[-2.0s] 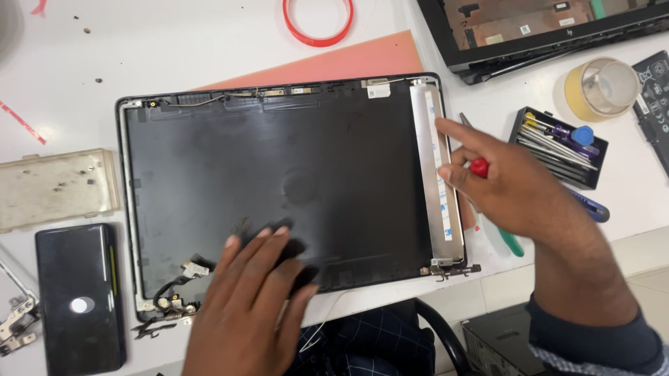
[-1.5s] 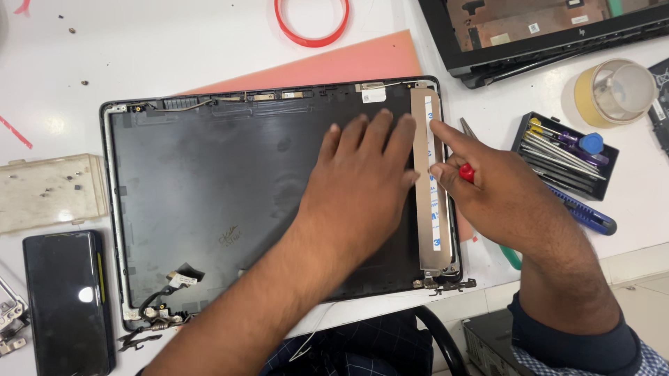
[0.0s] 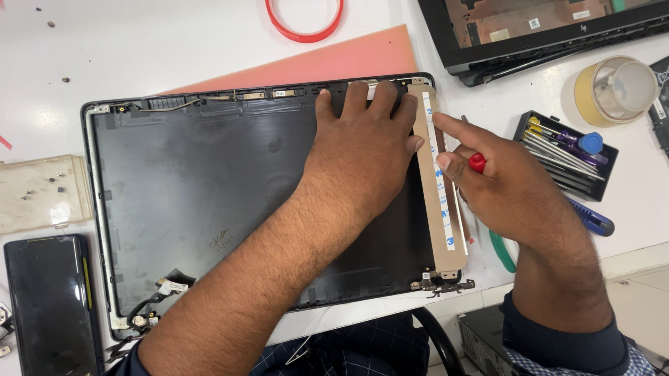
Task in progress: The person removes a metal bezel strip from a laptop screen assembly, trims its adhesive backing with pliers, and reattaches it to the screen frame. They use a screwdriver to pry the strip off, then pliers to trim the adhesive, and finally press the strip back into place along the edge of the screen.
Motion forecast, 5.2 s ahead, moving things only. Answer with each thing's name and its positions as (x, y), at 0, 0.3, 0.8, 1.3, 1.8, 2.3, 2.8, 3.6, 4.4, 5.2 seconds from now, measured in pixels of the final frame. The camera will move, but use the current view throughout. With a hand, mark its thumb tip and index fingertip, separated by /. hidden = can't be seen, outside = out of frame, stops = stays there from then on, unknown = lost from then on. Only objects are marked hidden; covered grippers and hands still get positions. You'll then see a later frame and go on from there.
metal strip with 3M tape: (437, 180) (433, 181) (432, 180) (423, 180) (449, 162) (509, 164) outside outside outside outside
red-capped screwdriver: (477, 163) (468, 164) (467, 165) (457, 169) (504, 170) (602, 217) outside outside outside outside
left hand: (416, 147)/(405, 98) (394, 137)/(394, 100) (397, 132)/(399, 93) (403, 152)/(397, 84) (410, 169)/(390, 104) (289, 339)/(274, 292) outside/(253, 344) outside outside outside
right hand: (441, 161)/(438, 119) (434, 160)/(430, 118) (435, 160)/(433, 119) (420, 164)/(423, 116) (458, 158)/(478, 91) (525, 175)/(609, 72) outside/(584, 307) outside outside outside

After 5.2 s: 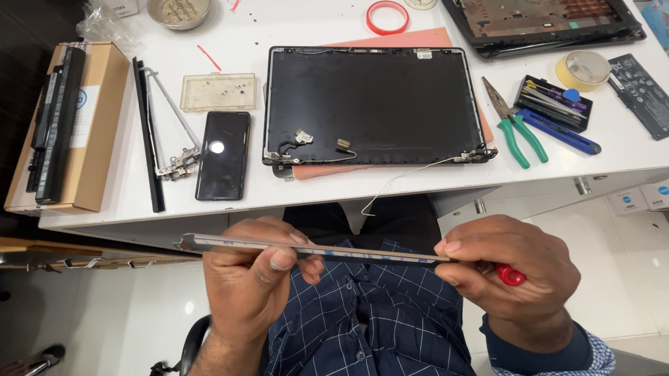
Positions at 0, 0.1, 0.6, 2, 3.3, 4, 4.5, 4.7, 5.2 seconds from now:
metal strip with 3M tape: (314, 251) (312, 252) (250, 239) (316, 223) (236, 211) (107, 242) (98, 248) (93, 247) (92, 215)
red-capped screwdriver: (508, 274) (509, 274) (520, 199) (465, 144) stops
green-handled pliers: (510, 121) (510, 121) (510, 121) (508, 118) (561, 124) (391, 272) (385, 267) (386, 267) (372, 270)
left hand: (281, 251)/(293, 242) (281, 254)/(293, 242) (277, 237)/(282, 229) (335, 233)/(337, 208) (238, 205)/(265, 184) (129, 256)/(164, 232) (124, 264)/(157, 236) (120, 266)/(159, 235) (131, 235)/(172, 207)
right hand: (436, 263)/(453, 243) (437, 262)/(454, 244) (537, 166)/(522, 156) (509, 131)/(528, 130) (558, 140)/(552, 125) (420, 277)/(407, 274) (414, 272)/(403, 270) (413, 272)/(403, 269) (410, 270)/(397, 273)

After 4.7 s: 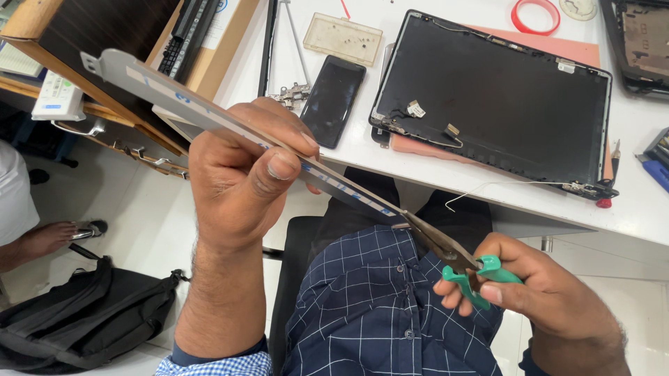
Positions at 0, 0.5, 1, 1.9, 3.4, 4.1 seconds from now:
metal strip with 3M tape: (257, 142) (258, 113) (318, 98) (309, 101) (316, 115) (307, 112)
green-handled pliers: (467, 267) (454, 265) (453, 264) (471, 257) (453, 244) (446, 241)
left hand: (281, 169)/(303, 154) (292, 144)/(316, 132) (362, 158)/(377, 148) (352, 140)/(362, 136) (364, 149)/(363, 139) (355, 147)/(360, 139)
right hand: (486, 283)/(470, 276) (485, 279)/(463, 277) (484, 275)/(454, 275) (493, 289)/(451, 259) (438, 261)/(457, 247) (440, 270)/(435, 244)

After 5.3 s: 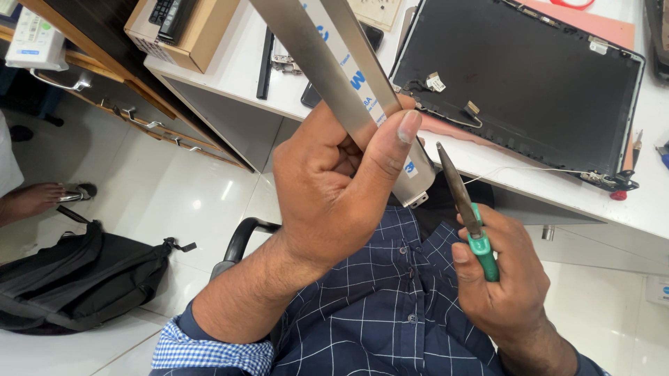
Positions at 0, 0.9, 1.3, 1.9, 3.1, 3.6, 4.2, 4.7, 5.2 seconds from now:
metal strip with 3M tape: (347, 75) (333, 79) (347, 87) (347, 78) (350, 65) (352, 71) (359, 76) (361, 79) (351, 76)
green-handled pliers: (473, 225) (477, 220) (480, 230) (490, 214) (445, 256) (442, 259) (447, 257) (435, 247) (439, 242)
left hand: (403, 128)/(404, 122) (395, 128)/(394, 121) (408, 141)/(405, 133) (404, 140)/(404, 137) (354, 104)/(384, 125) (361, 123)/(394, 131) (378, 133)/(406, 138) (382, 129)/(403, 135) (365, 100)/(391, 100)
right hand: (452, 243)/(466, 226) (466, 236)/(482, 226) (454, 244)/(476, 239) (475, 250)/(470, 229) (481, 293)/(456, 295) (476, 295)/(454, 297) (477, 294)/(466, 299) (446, 286)/(440, 282) (464, 283)/(439, 280)

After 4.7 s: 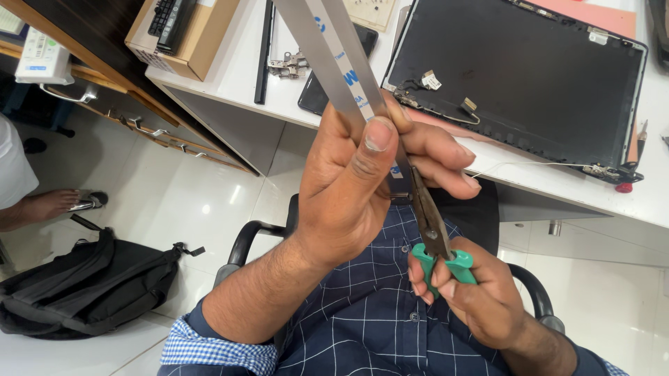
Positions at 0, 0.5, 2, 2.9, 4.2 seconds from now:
green-handled pliers: (437, 245) (440, 241) (437, 231) (447, 235) (443, 230)
left hand: (372, 132)/(395, 136) (355, 104)/(383, 102) (381, 114)/(401, 115) (367, 107)/(389, 102) (375, 113)/(391, 101)
right hand: (450, 284)/(443, 281) (467, 281)/(442, 278) (453, 275)/(447, 269) (480, 272)/(458, 274) (461, 269)/(451, 264)

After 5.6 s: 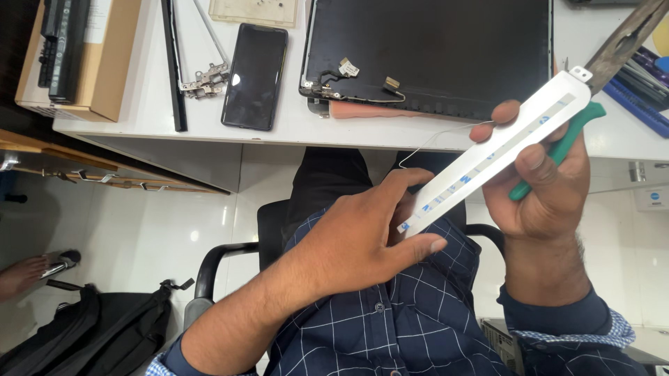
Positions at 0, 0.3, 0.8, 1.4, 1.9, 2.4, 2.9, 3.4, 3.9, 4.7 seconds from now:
metal strip with 3M tape: (493, 153) (499, 150) (501, 158) (494, 164) (452, 149) (389, 103) (432, 169) (379, 252) (441, 162) (535, 81)
green-handled pliers: (591, 94) (597, 93) (601, 90) (595, 89) (581, 74) (611, 95) (595, 97) (585, 97) (592, 91) (592, 91)
left hand: (435, 245)/(423, 182) (428, 241)/(425, 182) (426, 251)/(426, 185) (432, 251)/(425, 194) (407, 211)/(398, 207) (387, 167)/(376, 162) (389, 200)/(395, 184) (372, 229)/(360, 207) (336, 126)/(326, 105) (329, 92)/(322, 60)
right hand: (529, 155)/(537, 105) (531, 154)/(542, 109) (537, 163)/(545, 118) (528, 169)/(530, 114) (564, 120)/(555, 106) (597, 112)/(613, 121) (583, 114)/(602, 117) (583, 98)/(593, 91) (455, 176)/(441, 161) (534, 103)/(533, 89)

